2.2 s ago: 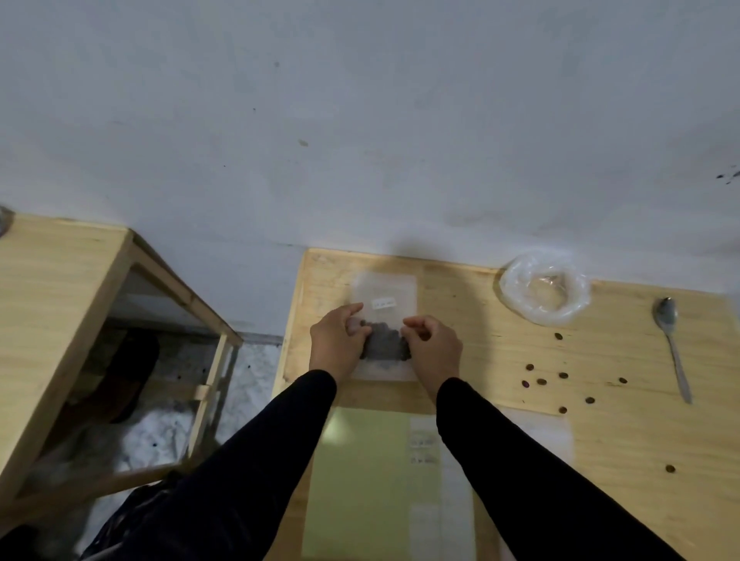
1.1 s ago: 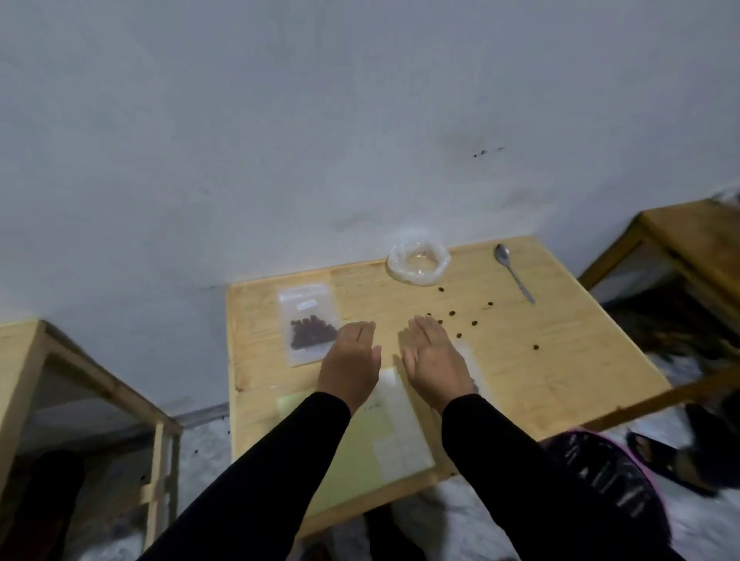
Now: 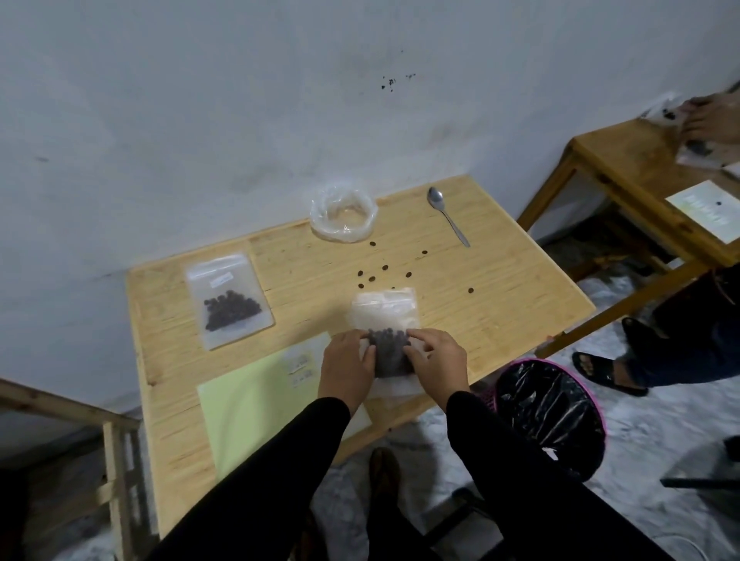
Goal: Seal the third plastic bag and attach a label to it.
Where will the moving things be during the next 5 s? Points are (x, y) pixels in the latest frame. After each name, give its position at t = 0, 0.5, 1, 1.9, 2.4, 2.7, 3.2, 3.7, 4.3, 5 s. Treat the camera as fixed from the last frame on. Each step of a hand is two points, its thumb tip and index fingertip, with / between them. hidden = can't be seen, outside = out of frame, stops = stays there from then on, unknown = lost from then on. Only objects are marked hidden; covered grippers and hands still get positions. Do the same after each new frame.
clear zip bag of coffee beans: (388, 345) (328, 365) (257, 403) (247, 334) (229, 317) (222, 311) (222, 325) (211, 340) (204, 328) (231, 301)
small white sticker label: (302, 376) (302, 376) (302, 376) (199, 314) (181, 290) (181, 285) (177, 294) (170, 311) (171, 296) (214, 275)
left hand: (370, 341)/(367, 332) (314, 352)/(305, 327) (227, 397)/(216, 372) (210, 331)/(189, 296) (177, 295)/(166, 272) (167, 287)/(154, 264) (173, 302)/(162, 280) (148, 303)/(149, 295) (146, 302)/(154, 281) (206, 293)/(200, 279)
right hand: (408, 345)/(409, 330) (339, 357)/(333, 349) (316, 370)/(319, 363) (216, 305)/(215, 315) (202, 279)/(201, 291) (194, 284)/(198, 268) (180, 291)/(178, 285) (176, 295)/(176, 287) (192, 301)/(189, 285) (234, 282)/(237, 271)

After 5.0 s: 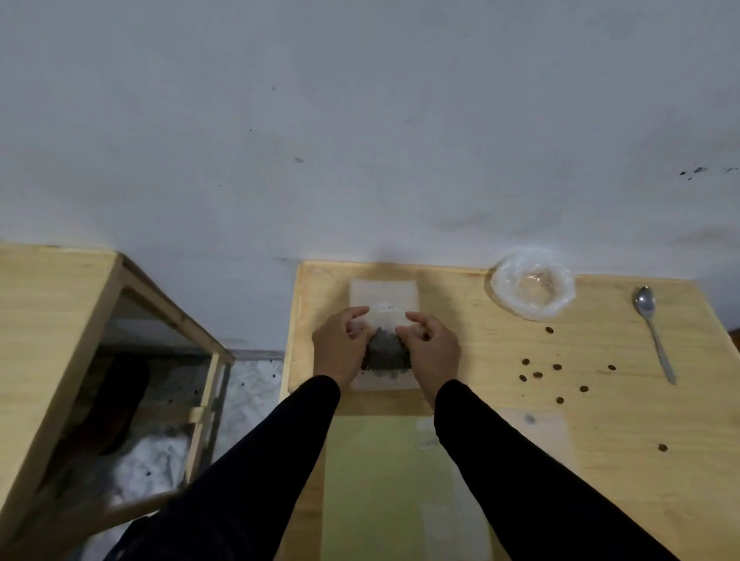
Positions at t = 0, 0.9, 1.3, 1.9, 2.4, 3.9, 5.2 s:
clear zip bag of coffee beans: (543, 437) (543, 437) (532, 445) (515, 458) (507, 462) (380, 430) (396, 433)
small white sticker label: (428, 440) (428, 440) (428, 440) (428, 440) (428, 440) (401, 413) (393, 402)
left hand: (371, 326)/(368, 307) (378, 321)/(376, 299) (478, 415)/(477, 382) (529, 478)/(521, 451) (529, 463)/(534, 447) (374, 418)/(380, 395) (391, 395)/(390, 376)
right hand: (401, 325)/(405, 313) (408, 348)/(408, 350) (526, 428)/(538, 395) (547, 504)/(554, 481) (551, 481)/(547, 467) (422, 411)/(427, 415) (396, 400)/(401, 393)

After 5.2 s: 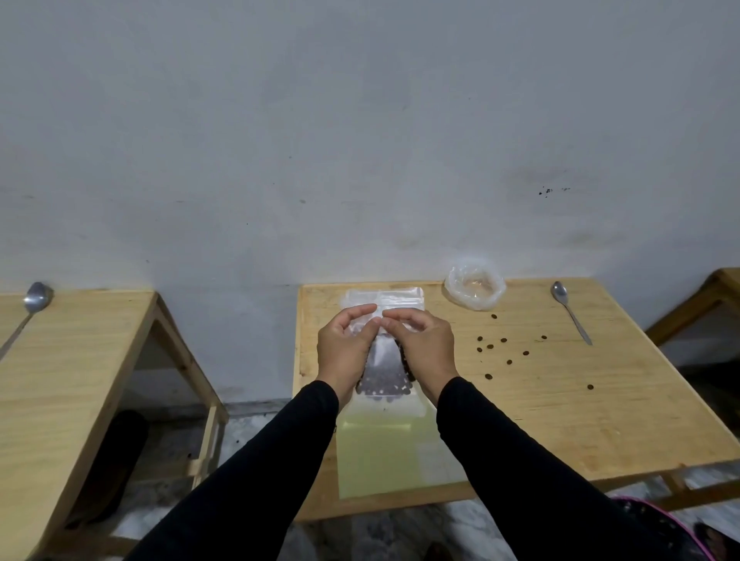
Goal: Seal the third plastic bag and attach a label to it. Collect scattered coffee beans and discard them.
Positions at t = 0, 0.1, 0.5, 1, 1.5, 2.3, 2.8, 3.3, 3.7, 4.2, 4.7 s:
clear zip bag of coffee beans: (385, 359) (384, 361) (373, 351) (372, 347) (360, 331) (369, 321) (369, 324) (375, 324) stops
small white sticker label: (379, 318) (382, 318) (374, 313) (373, 311) (357, 296) (366, 296) (366, 303) stops
left hand: (378, 318)/(376, 306) (380, 320)/(377, 309) (360, 306)/(364, 302) (363, 306)/(365, 300) (342, 303)/(349, 290) (360, 317)/(353, 301) (360, 317)/(353, 311) (373, 314)/(369, 321) (447, 358)/(444, 354) (474, 373)/(459, 353) (479, 373)/(461, 359)
right hand: (381, 317)/(383, 313) (384, 316)/(387, 310) (387, 306)/(377, 301) (381, 303)/(377, 301) (368, 311)/(367, 299) (382, 321)/(385, 306) (382, 318)/(383, 312) (392, 326)/(390, 328) (480, 371)/(474, 359) (490, 377)/(482, 377) (521, 356)/(513, 353)

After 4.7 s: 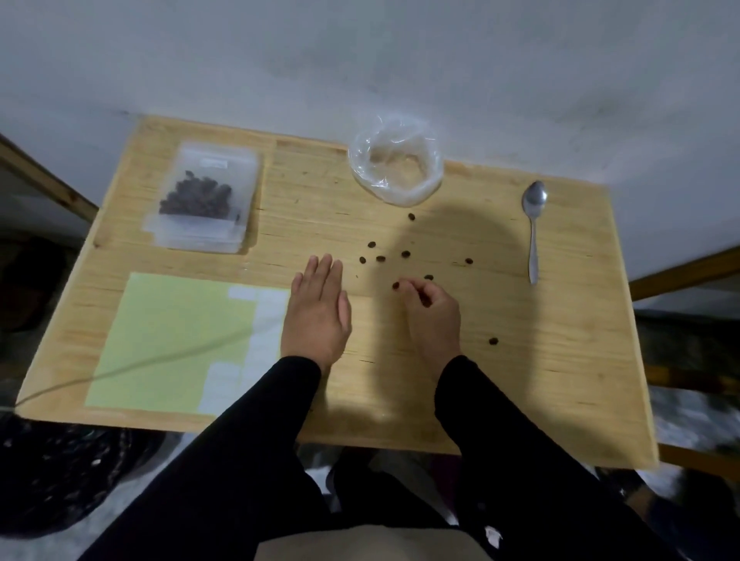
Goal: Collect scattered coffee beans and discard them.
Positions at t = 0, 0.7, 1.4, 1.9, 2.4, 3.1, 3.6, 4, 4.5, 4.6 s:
loose coffee beans: (399, 259) (400, 296) (373, 268) (390, 285) (391, 270) (381, 255) (393, 281) (443, 283) stops
left hand: (341, 292)/(335, 268) (337, 265)/(328, 237) (336, 252)/(328, 219) (343, 242)/(344, 206) (344, 243)/(345, 209) (343, 242)/(346, 211) (345, 243)/(347, 211) (375, 252)/(374, 226) stops
right hand: (406, 284)/(401, 276) (403, 277)/(395, 276) (360, 256)/(366, 254) (400, 269)/(384, 262) (379, 257)/(379, 257) (369, 243)/(374, 238) (404, 259)/(394, 261) (432, 270)/(436, 263) (425, 276)/(425, 276) (427, 275)/(427, 277)

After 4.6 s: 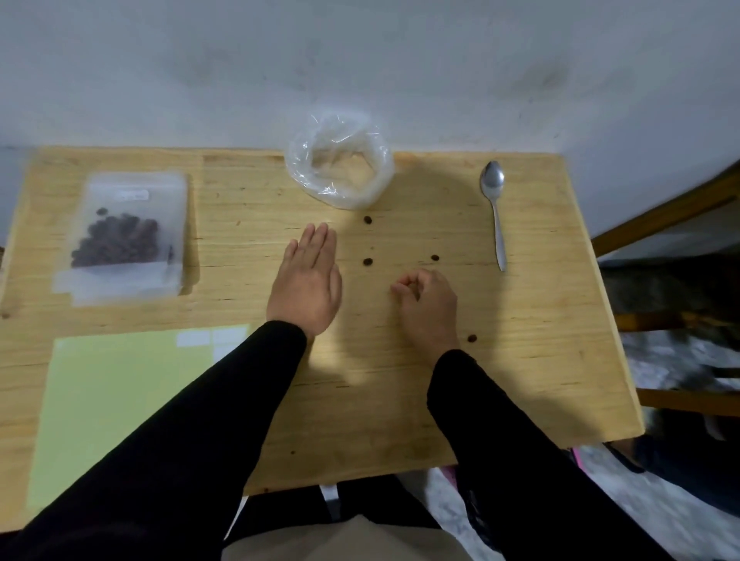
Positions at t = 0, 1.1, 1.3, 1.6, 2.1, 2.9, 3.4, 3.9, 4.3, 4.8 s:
loose coffee beans: (413, 288) (384, 258) (393, 244) (400, 224) (381, 226) (396, 262) (426, 299) (434, 269) (431, 272) (442, 293)
left hand: (332, 266)/(327, 236) (334, 264)/(328, 232) (339, 252)/(330, 222) (341, 249)/(331, 220) (341, 251)/(332, 220) (341, 251)/(330, 214) (376, 273)/(383, 238) (387, 261)/(389, 226) stops
right hand: (394, 282)/(394, 283) (369, 256)/(367, 254) (376, 237)/(373, 240) (388, 213)/(372, 217) (366, 224)/(364, 222) (380, 255)/(386, 253) (426, 291)/(420, 282) (424, 259)/(428, 256) (421, 263)/(423, 261) (447, 275)/(445, 274)

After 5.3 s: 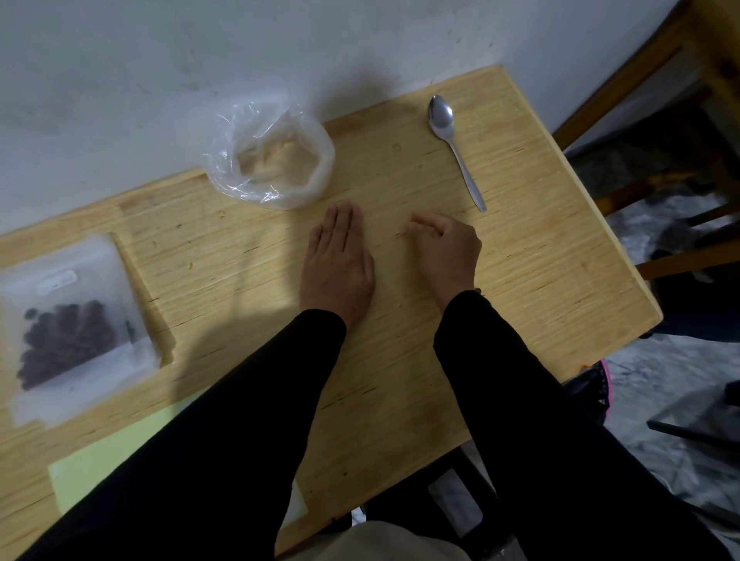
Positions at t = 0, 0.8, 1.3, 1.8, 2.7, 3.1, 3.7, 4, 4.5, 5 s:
loose coffee beans: (425, 228) (426, 262) (482, 336) (483, 300) (484, 305) (516, 316) (672, 393) (705, 413) hidden hidden
left hand: (365, 246)/(354, 206) (362, 246)/(352, 204) (419, 282)/(418, 241) (434, 290)/(434, 247) (432, 290)/(433, 248) (435, 291)/(436, 250) (598, 341)/(586, 299) (638, 343)/(611, 296) (647, 344)/(614, 316) (624, 263)/(604, 226)
right hand: (412, 222)/(415, 213) (427, 250)/(419, 249) (481, 308)/(464, 299) (475, 293)/(481, 286) (482, 292)/(475, 290) (508, 299)/(501, 298) (662, 367)/(653, 368) (707, 405)/(689, 393) (694, 388)/(705, 368) (707, 294)/(690, 270)

